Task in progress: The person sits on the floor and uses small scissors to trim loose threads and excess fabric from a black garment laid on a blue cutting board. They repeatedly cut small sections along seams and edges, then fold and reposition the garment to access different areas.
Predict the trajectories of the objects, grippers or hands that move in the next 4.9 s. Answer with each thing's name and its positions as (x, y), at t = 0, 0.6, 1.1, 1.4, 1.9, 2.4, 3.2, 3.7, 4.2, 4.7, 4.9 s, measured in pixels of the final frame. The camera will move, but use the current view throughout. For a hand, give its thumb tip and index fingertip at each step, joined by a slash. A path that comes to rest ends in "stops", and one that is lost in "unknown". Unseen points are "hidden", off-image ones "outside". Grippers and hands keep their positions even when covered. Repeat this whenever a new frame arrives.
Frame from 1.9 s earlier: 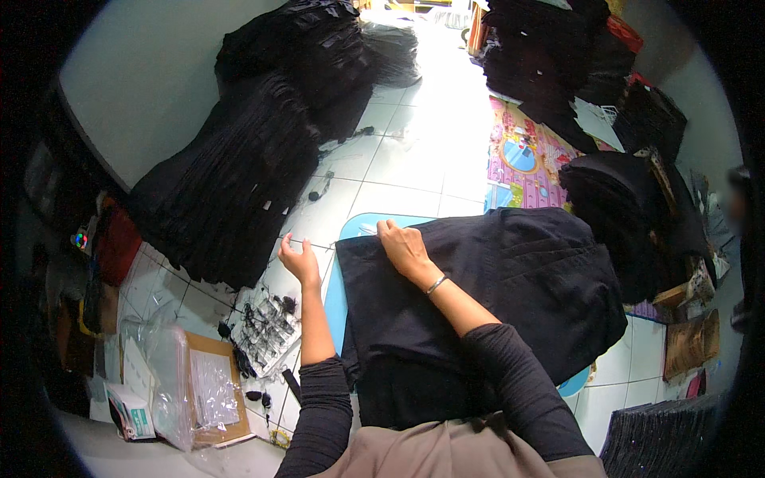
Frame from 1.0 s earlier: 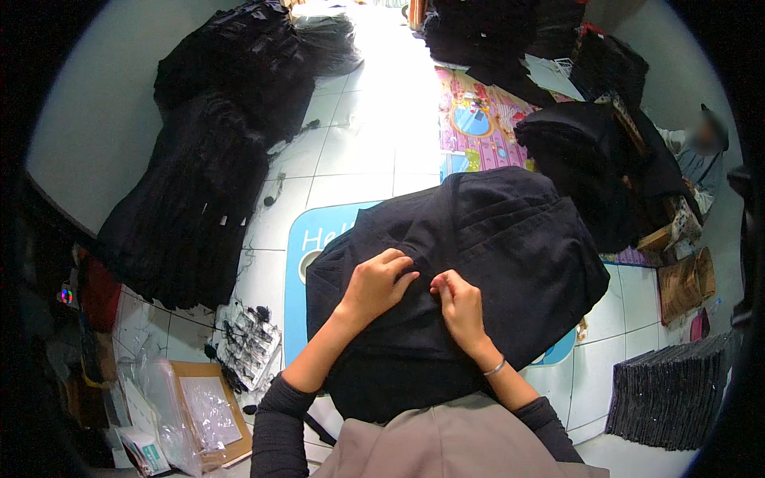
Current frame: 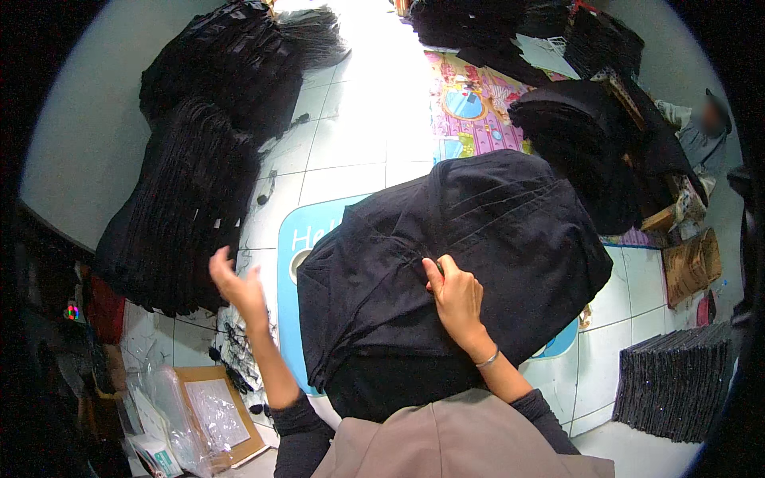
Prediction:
small thread snips: (430, 259) (416, 259) (404, 254) (428, 267) (404, 314) (411, 296) (390, 294) (388, 285) (398, 299) (408, 295) (494, 323)
left hand: (239, 255)/(222, 242) (398, 248)/(396, 244) (394, 245)/(392, 240) (383, 232)/(384, 228) (349, 276)/(352, 270) (381, 293)/(379, 283) (360, 286)/(359, 282) (289, 276)/(294, 276) (291, 290)/(273, 272) (345, 292)/(319, 272) (367, 340)/(338, 297)
right hand: (426, 261)/(439, 278) (414, 268)/(433, 278) (397, 259)/(416, 263) (420, 272)/(437, 270) (414, 315)/(410, 305) (405, 300)/(421, 297) (390, 303)/(414, 302) (383, 292)/(407, 292) (408, 307)/(407, 293) (412, 303)/(408, 285) (482, 329)/(479, 319)

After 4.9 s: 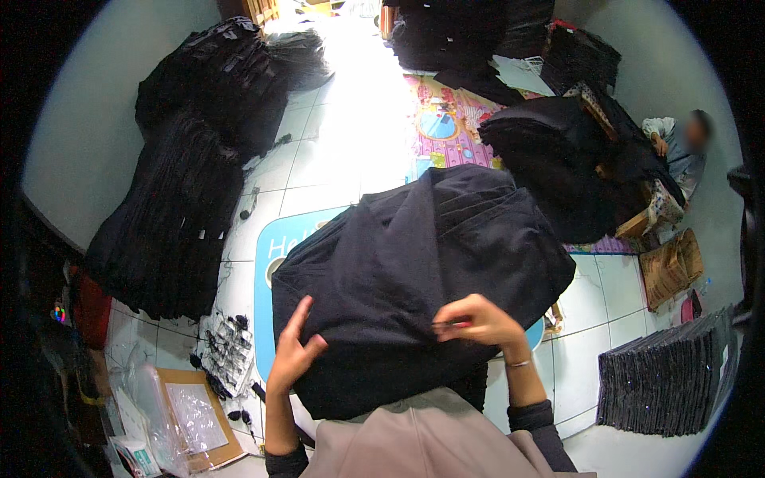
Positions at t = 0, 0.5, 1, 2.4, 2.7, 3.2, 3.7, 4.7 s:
stack of black T-shirts: (418, 284) (419, 278) (413, 279) (413, 316) stops
left hand: (335, 339)/(309, 301) (339, 339)/(323, 309) (332, 343)/(333, 310) (300, 394)/(304, 407) (323, 389)/(325, 401) (324, 382)/(325, 391) (328, 376)/(327, 382) (274, 316)/(251, 319)
right hand: (442, 328)/(439, 320) (529, 224)/(526, 239) (508, 238)/(516, 217) (549, 371)/(542, 374) (546, 376)/(540, 379) (542, 368)/(538, 371) (544, 363)/(541, 366) (568, 311)/(559, 301)

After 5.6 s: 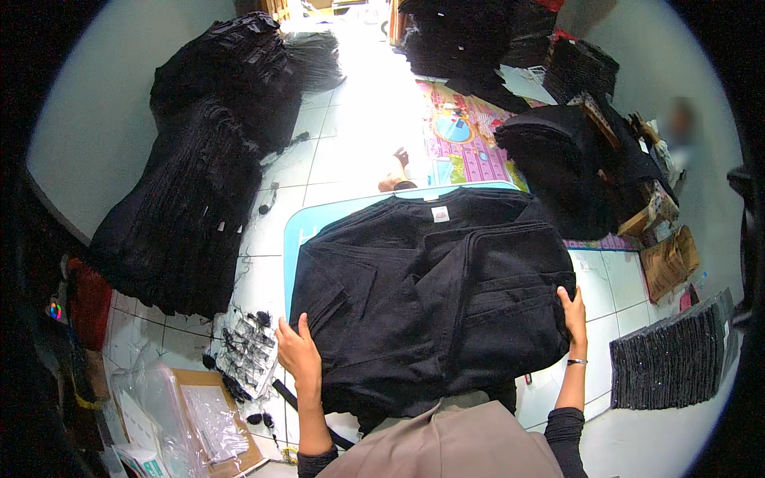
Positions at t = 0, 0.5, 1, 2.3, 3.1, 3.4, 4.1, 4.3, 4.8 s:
small thread snips: hidden hidden hidden hidden (485, 215) (484, 208) (475, 209) (484, 211) (463, 227)
stack of black T-shirts: (430, 301) (415, 307) (424, 312) stops
blue lap table: (421, 275) (401, 278) (412, 283) stops
left hand: (302, 316)/(282, 321) (278, 336)/(260, 340) (280, 325)/(264, 331) (344, 248)/(324, 230) (434, 245)/(429, 235) (430, 249)/(427, 235) (458, 221)/(456, 220) (452, 221)/(449, 221) (451, 222)/(448, 217)
right hand: (559, 288)/(570, 283) (546, 290)/(552, 285) (569, 306)/(562, 301) (537, 248)/(546, 243) (467, 232)/(479, 223) (470, 224)/(474, 229) (462, 212)/(466, 217) (473, 208)/(486, 216) (457, 230)/(474, 234)

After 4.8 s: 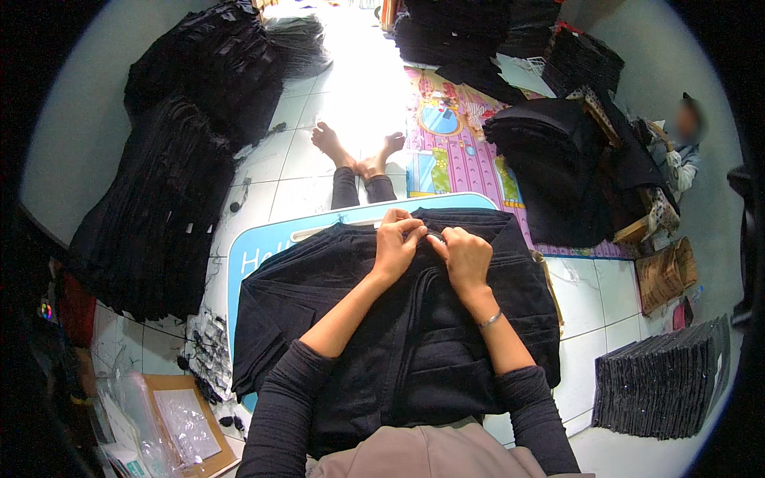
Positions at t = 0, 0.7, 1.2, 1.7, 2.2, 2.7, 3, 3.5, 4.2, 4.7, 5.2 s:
small thread snips: (436, 237) (399, 236) (400, 224) (366, 253) (369, 259) (438, 231) (464, 255) (403, 297) (384, 303) (373, 312) (399, 301)
left hand: (423, 230)/(420, 225) (349, 258)/(327, 227) (336, 255)/(330, 245) (339, 249)/(340, 243) (337, 248)/(341, 247) (191, 280)/(146, 253) (351, 292)/(351, 255) (334, 318)/(344, 302) (357, 308)/(356, 302) (345, 308)/(348, 304) (245, 271)/(228, 241)
right hand: (428, 240)/(448, 245) (401, 240)/(412, 231) (404, 228)/(408, 225) (357, 259)/(384, 259) (355, 265)/(381, 265) (426, 232)/(434, 222) (470, 258)/(461, 246) (410, 301)/(405, 290) (379, 309)/(400, 309) (366, 316)/(388, 314) (401, 306)/(412, 296)

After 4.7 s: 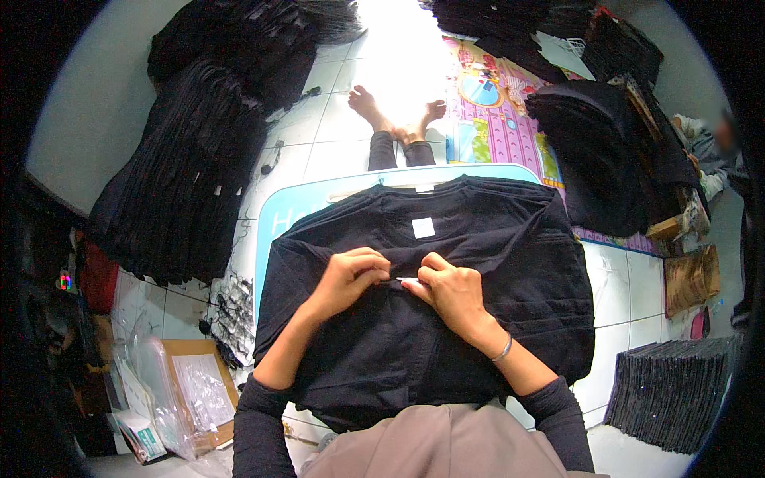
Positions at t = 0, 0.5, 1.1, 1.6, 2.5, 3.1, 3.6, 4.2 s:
small thread snips: (410, 281) (439, 270) (475, 213) (449, 215) (490, 202) (494, 188) (493, 185) (497, 180)
left hand: (381, 275)/(385, 271) (277, 232)/(260, 201) (448, 224)/(445, 217) (432, 206)/(430, 201) (402, 227)/(397, 218) (473, 211)/(475, 193) (464, 198)/(466, 183) (463, 194)/(463, 193)
right hand: (403, 285)/(426, 283) (440, 276)/(452, 266) (472, 193)/(473, 218) (446, 218)/(464, 229) (494, 207)/(492, 198) (484, 194)/(480, 205) (480, 189)/(476, 191) (486, 182)/(500, 188)

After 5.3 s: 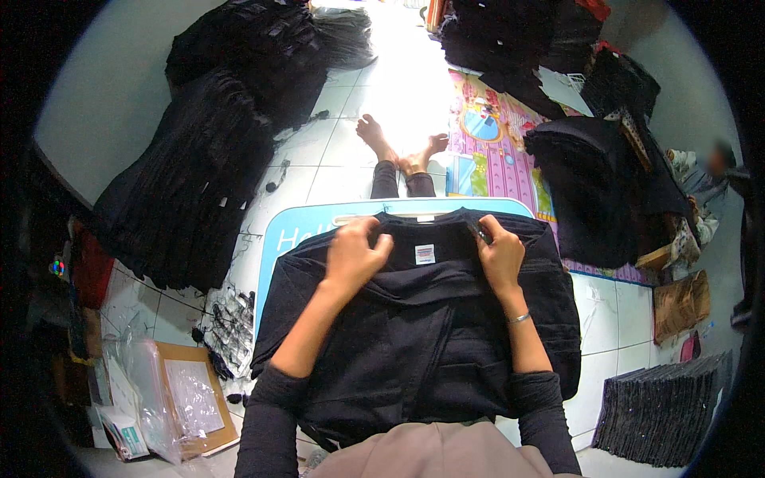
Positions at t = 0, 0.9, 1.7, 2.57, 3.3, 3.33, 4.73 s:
small thread snips: (483, 235) (399, 250) (418, 179) (410, 232) (394, 240) (392, 245) (501, 278)
left hand: (384, 237)/(374, 223) (364, 242)/(363, 231) (351, 206)/(363, 215) (375, 238)/(377, 241) (340, 203)/(353, 216) (340, 203)/(353, 216) (363, 267)/(370, 251)
right hand: (476, 232)/(481, 225) (396, 256)/(400, 243) (413, 182)/(411, 183) (390, 246)/(394, 251) (388, 244)/(414, 254) (385, 246)/(410, 255) (492, 277)/(494, 262)

